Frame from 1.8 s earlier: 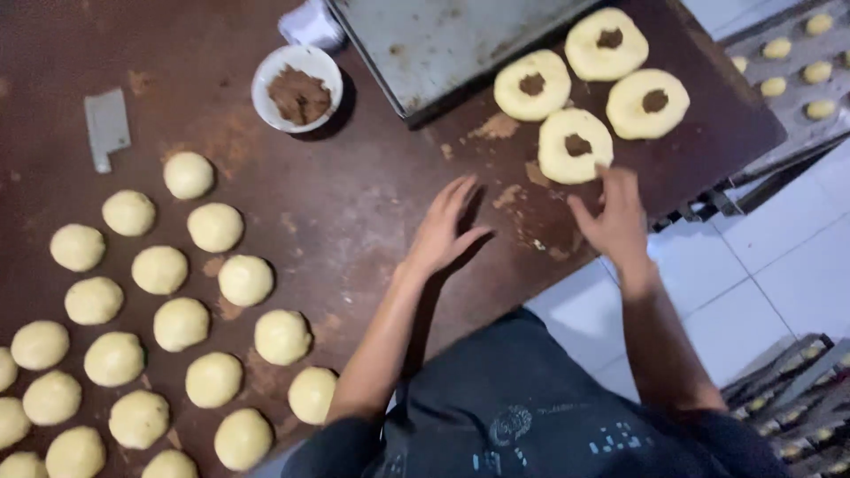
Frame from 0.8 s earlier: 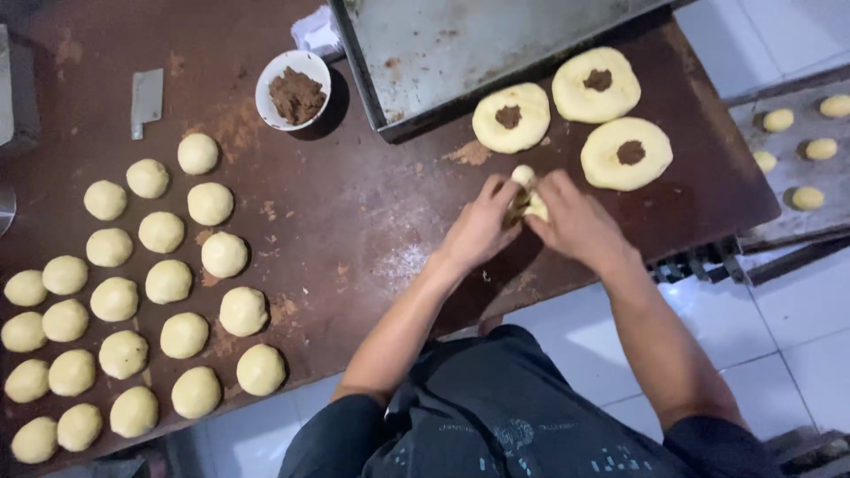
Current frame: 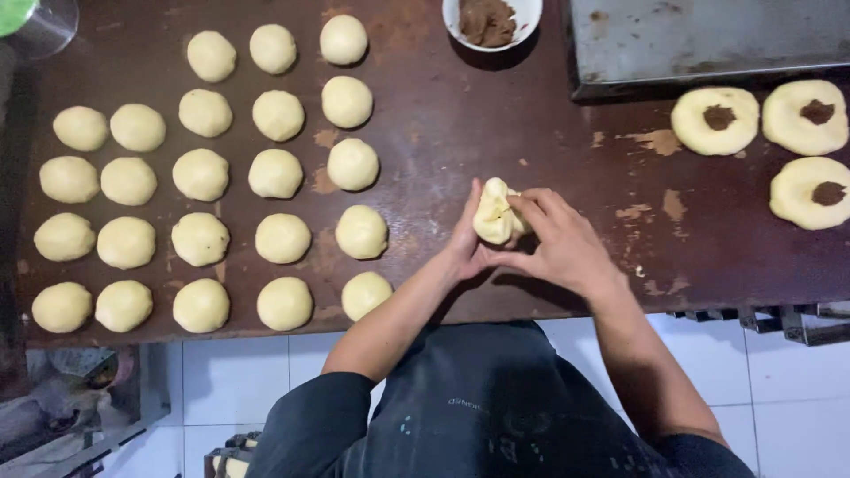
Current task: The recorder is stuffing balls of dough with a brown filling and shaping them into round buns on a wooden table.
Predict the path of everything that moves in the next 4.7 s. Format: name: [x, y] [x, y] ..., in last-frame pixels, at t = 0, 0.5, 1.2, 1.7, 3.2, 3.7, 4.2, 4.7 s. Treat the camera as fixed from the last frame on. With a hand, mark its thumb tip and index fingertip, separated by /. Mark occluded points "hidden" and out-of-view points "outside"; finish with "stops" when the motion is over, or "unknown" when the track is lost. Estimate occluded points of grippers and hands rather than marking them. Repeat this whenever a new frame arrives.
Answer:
dough piece with brown filling: [497, 215] [466, 246] [488, 234] [500, 219] [524, 220] [518, 198] [526, 212] [556, 221]
left hand: [473, 183]/[514, 203] [435, 223]/[485, 219] [470, 222]/[480, 198] [494, 214]/[482, 187] [488, 180]/[534, 186] [491, 180]/[512, 166] [508, 193]/[513, 172] [537, 210]/[552, 185]
right hand: [501, 244]/[507, 204] [477, 242]/[477, 228] [502, 244]/[507, 221] [509, 240]/[534, 193] [538, 248]/[548, 199] [526, 241]/[558, 183] [542, 234]/[567, 189] [562, 218]/[582, 159]

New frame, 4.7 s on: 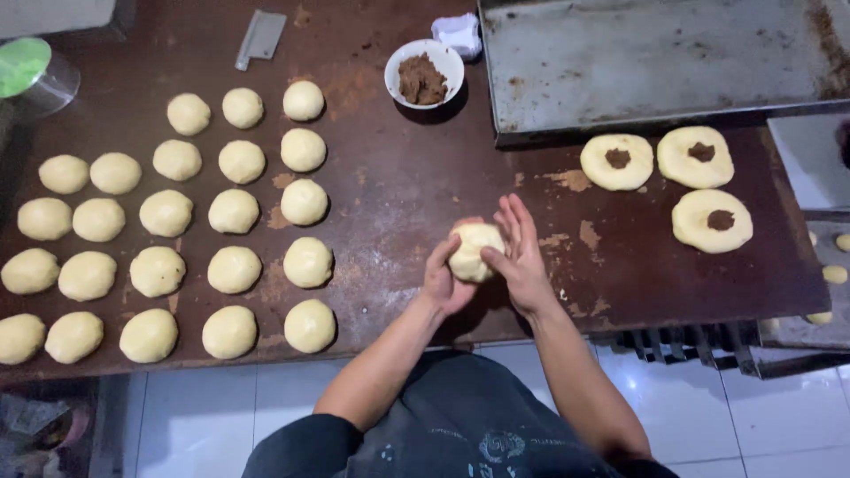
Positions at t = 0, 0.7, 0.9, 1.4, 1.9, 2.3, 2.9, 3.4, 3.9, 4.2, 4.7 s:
dough piece with brown filling: [475, 251] [484, 226] [439, 245] [294, 229] [167, 127] [176, 121] [166, 119] [161, 129] [166, 123] [175, 122] [401, 277]
left hand: [456, 238]/[476, 219] [430, 224]/[414, 192] [430, 251]/[424, 228] [274, 227]/[262, 204] [156, 112]/[152, 110] [183, 108]/[167, 93] [182, 104]/[158, 92] [165, 102]/[132, 97] [179, 103]/[140, 94] [181, 105]/[164, 101] [405, 298]/[417, 268]
right hand: [480, 248]/[508, 200] [517, 222]/[496, 215] [472, 226]/[457, 217] [363, 226]/[374, 201] [452, 297]/[480, 289] [459, 293]/[486, 290] [476, 305]/[497, 303] [473, 304]/[497, 302] [469, 301]/[491, 300] [456, 294]/[478, 288] [446, 296]/[467, 282]

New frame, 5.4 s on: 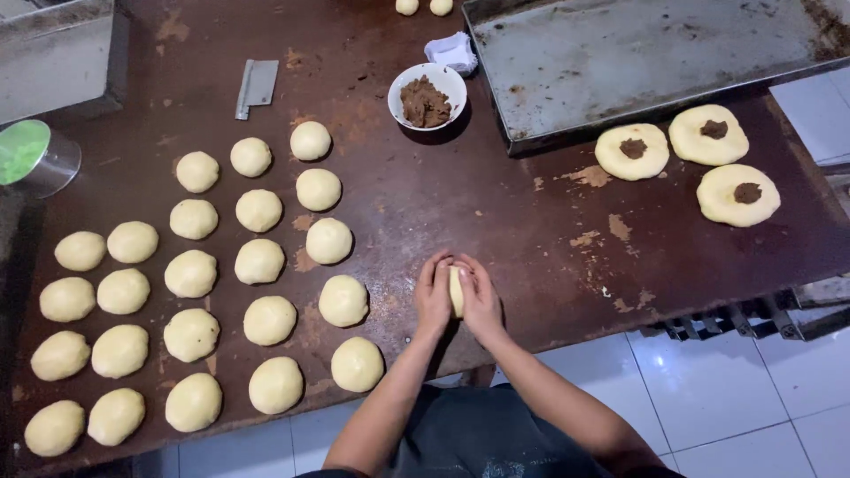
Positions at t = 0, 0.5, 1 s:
dough piece with brown filling: [457, 289] [443, 280] [440, 300]
left hand: [443, 264]/[446, 254] [429, 271]/[428, 262] [414, 281]/[420, 268]
right hand: [464, 273]/[463, 258] [435, 270]/[443, 244] [443, 293]/[445, 258]

